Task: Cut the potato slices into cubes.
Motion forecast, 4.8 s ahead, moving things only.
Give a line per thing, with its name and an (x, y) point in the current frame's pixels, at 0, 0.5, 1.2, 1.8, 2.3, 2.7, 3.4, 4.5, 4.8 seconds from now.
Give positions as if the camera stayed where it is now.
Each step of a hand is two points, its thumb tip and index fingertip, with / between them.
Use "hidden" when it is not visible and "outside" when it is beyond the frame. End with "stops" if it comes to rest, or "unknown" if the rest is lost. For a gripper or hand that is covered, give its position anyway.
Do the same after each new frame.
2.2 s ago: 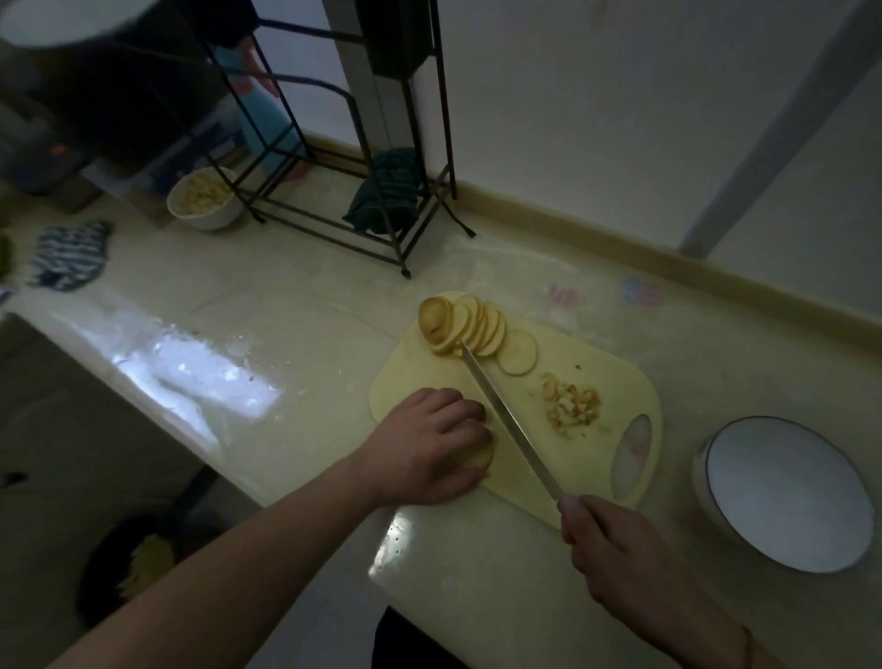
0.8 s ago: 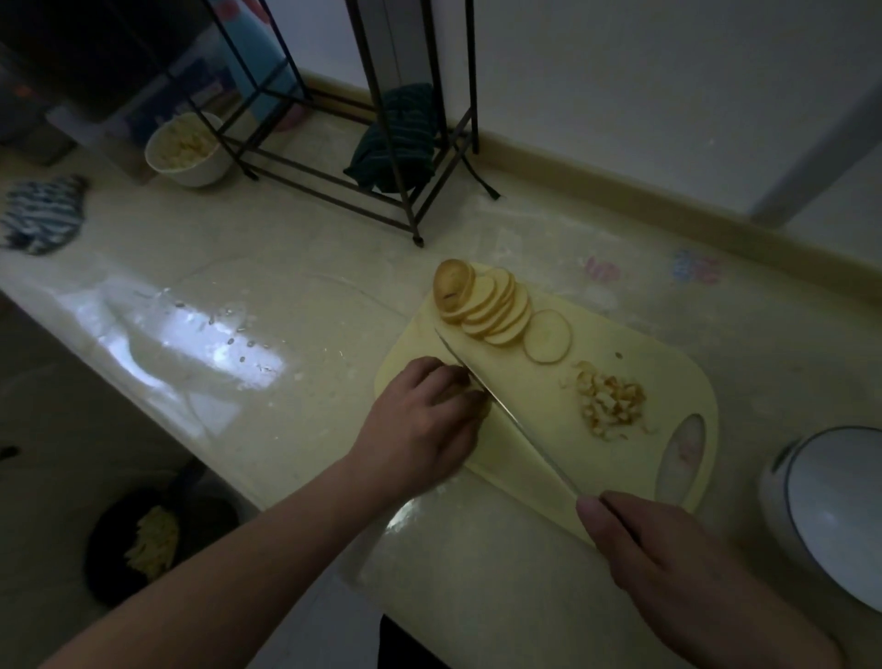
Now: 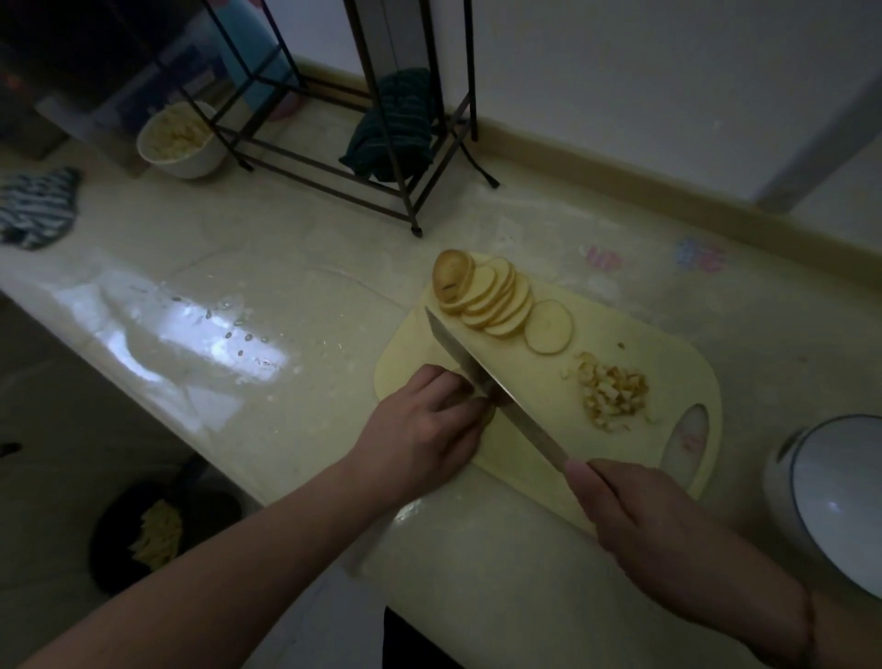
kitchen cleaver: (513, 408) (511, 424) (519, 433) (506, 415) (515, 447) (493, 418) (497, 439) (489, 430) (507, 453)
stacked potato slices: (487, 411) (484, 411) (485, 411) (482, 415) (480, 418) (481, 416) (474, 423) (468, 419) (467, 417)
left hand: (478, 415)/(483, 397) (476, 415)/(473, 402) (472, 417)/(477, 402) (472, 419)/(472, 403) (467, 421)/(470, 408) (469, 419)/(474, 406) (468, 420)/(468, 414) (464, 422)/(459, 422) (461, 421)/(456, 423)
right hand: (576, 454)/(595, 519) (571, 487)/(602, 547) (594, 496)/(580, 532) (564, 464)/(588, 534) (624, 548)/(599, 560) (553, 480)/(576, 529) (578, 516)/(583, 547) (560, 501)/(559, 526) (604, 540)/(585, 559)

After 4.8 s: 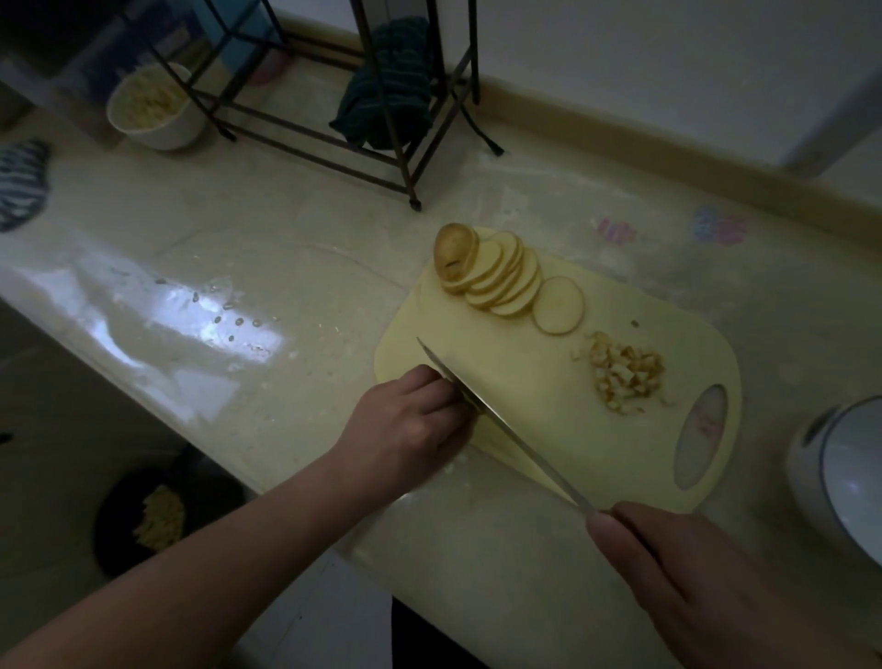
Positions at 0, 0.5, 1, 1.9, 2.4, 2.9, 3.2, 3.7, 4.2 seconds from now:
kitchen cleaver: (521, 443) (483, 403) (489, 415) (506, 394) (512, 457) (508, 475) (539, 458) (586, 412) (553, 425)
stacked potato slices: (474, 403) (475, 409) (466, 405) (484, 412) (497, 417) (491, 387) (480, 383) (488, 386) (475, 378)
left hand: (468, 407)/(461, 408) (469, 412)/(465, 411) (462, 411)/(457, 408) (464, 408)/(455, 410) (510, 454)/(478, 429) (511, 464)/(480, 411) (352, 269)/(350, 265) (478, 403)/(500, 386) (461, 403)/(456, 339)
right hand: (634, 540)/(603, 551) (549, 464)/(576, 517) (564, 484)/(566, 522) (577, 453)/(604, 511) (525, 497)/(570, 522) (533, 529)/(578, 549) (672, 571)/(627, 536) (659, 500)/(670, 567) (612, 509)/(594, 554)

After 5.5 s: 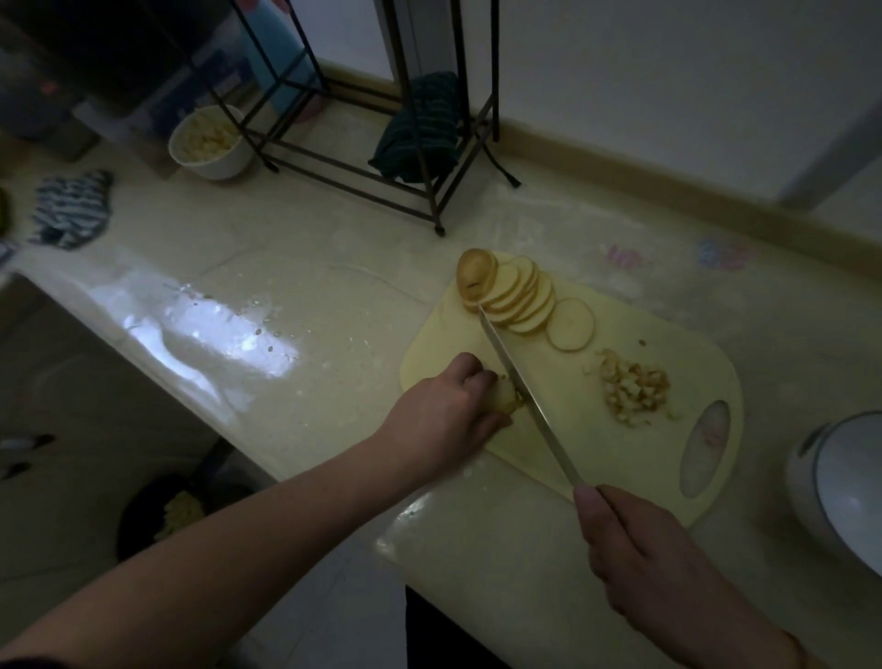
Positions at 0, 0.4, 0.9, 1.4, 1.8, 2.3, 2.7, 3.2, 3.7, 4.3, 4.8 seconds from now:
kitchen cleaver: (536, 414) (530, 394) (526, 401) (547, 426) (524, 395) (525, 400) (530, 414) (514, 396) (518, 402) (536, 428) (514, 391)
left hand: (501, 413)/(483, 372) (501, 400)/(479, 363) (495, 403)/(483, 388) (496, 397)/(493, 390) (498, 397)/(493, 389) (493, 401)/(481, 393) (490, 403)/(489, 396) (493, 401)/(494, 394) (487, 403)/(483, 401) stops
right hand: (581, 481)/(579, 532) (579, 448)/(602, 504) (588, 468)/(605, 516) (612, 492)/(627, 546) (583, 448)/(601, 504) (589, 463)/(614, 521) (597, 472)/(615, 534) (574, 456)/(593, 508) (582, 461)/(607, 518) (617, 500)/(605, 534) (580, 443)/(596, 498)

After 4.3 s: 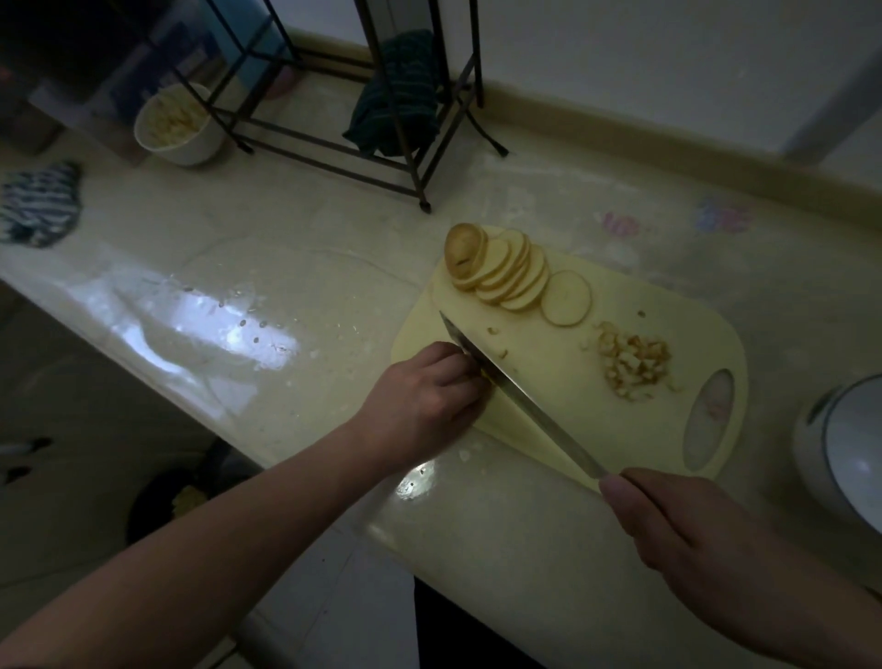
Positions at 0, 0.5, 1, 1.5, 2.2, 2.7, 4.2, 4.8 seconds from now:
kitchen cleaver: (532, 408) (508, 371) (506, 391) (525, 413) (521, 380) (510, 407) (517, 423) (488, 387)
left hand: (482, 384)/(481, 380) (482, 386)/(479, 382) (477, 389)/(475, 384) (475, 387)/(477, 384) (478, 385)/(475, 386) (470, 391)/(471, 386) stops
right hand: (618, 481)/(608, 514) (578, 422)/(598, 477) (576, 456)/(600, 508) (615, 494)/(621, 533) (587, 445)/(617, 500) (583, 480)/(609, 526) (605, 499)/(589, 526) (546, 440)/(574, 492)

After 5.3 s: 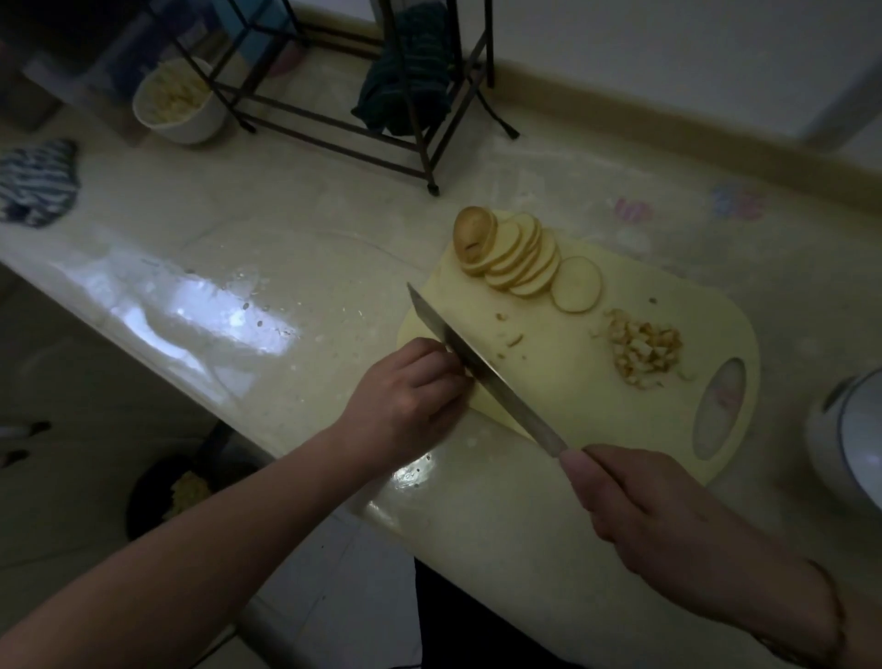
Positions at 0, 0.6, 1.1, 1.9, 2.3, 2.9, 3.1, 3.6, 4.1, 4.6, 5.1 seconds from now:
kitchen cleaver: (498, 388) (501, 400) (502, 372) (487, 395) (488, 396) (498, 380) (546, 386) (651, 379) (658, 411) (686, 426) (690, 435)
stacked potato slices: hidden (472, 378) (470, 370) (476, 365) (474, 366) (460, 363) (494, 355) (600, 351) (623, 378) (636, 370) (616, 345)
left hand: (464, 382)/(462, 378) (465, 381)/(467, 375) (459, 382)/(459, 379) (457, 383)/(455, 377) (457, 382)/(458, 375) (456, 365)/(441, 348) (467, 362)/(454, 340) (534, 359)/(530, 322) (550, 307)/(550, 302) (649, 453)/(643, 378) (676, 469)/(675, 391)
right hand: (569, 457)/(595, 498) (568, 467)/(597, 521) (564, 432)/(595, 489) (556, 464)/(588, 512) (554, 466)/(587, 514) (570, 445)/(592, 495) (627, 459)/(634, 499) (774, 471)/(731, 507) (749, 493)/(812, 539) (734, 473)/(780, 503) (730, 478)/(766, 509)

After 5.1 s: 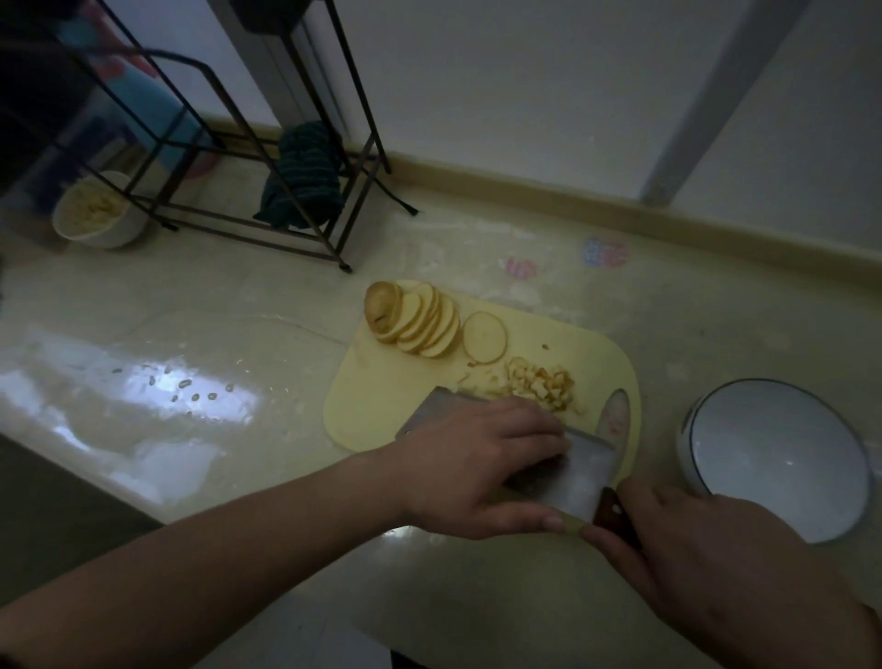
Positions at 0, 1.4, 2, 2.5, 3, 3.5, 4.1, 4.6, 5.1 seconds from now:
kitchen cleaver: (565, 473) (516, 431) (516, 466) (524, 448) (533, 463) (530, 453) (508, 468) (565, 440) (469, 447)
round potato slice: (482, 337) (482, 337) (484, 340) (484, 339) (437, 321) (377, 393) (381, 407) (420, 407) (409, 425)
left hand: (556, 507)/(558, 431) (434, 375)/(429, 352) (457, 345)/(499, 313) (476, 357)/(509, 316) (451, 354)/(449, 289) (397, 423)/(377, 367) (399, 439)/(379, 383) (437, 430)/(411, 386) (423, 445)/(381, 408)
right hand: (588, 511)/(638, 529) (588, 481)/(624, 452) (633, 601)/(588, 485) (575, 502)/(602, 454) (585, 520)/(621, 532) (591, 502)/(618, 555) (572, 505)/(594, 566) (622, 503)/(633, 566) (529, 500)/(570, 550)

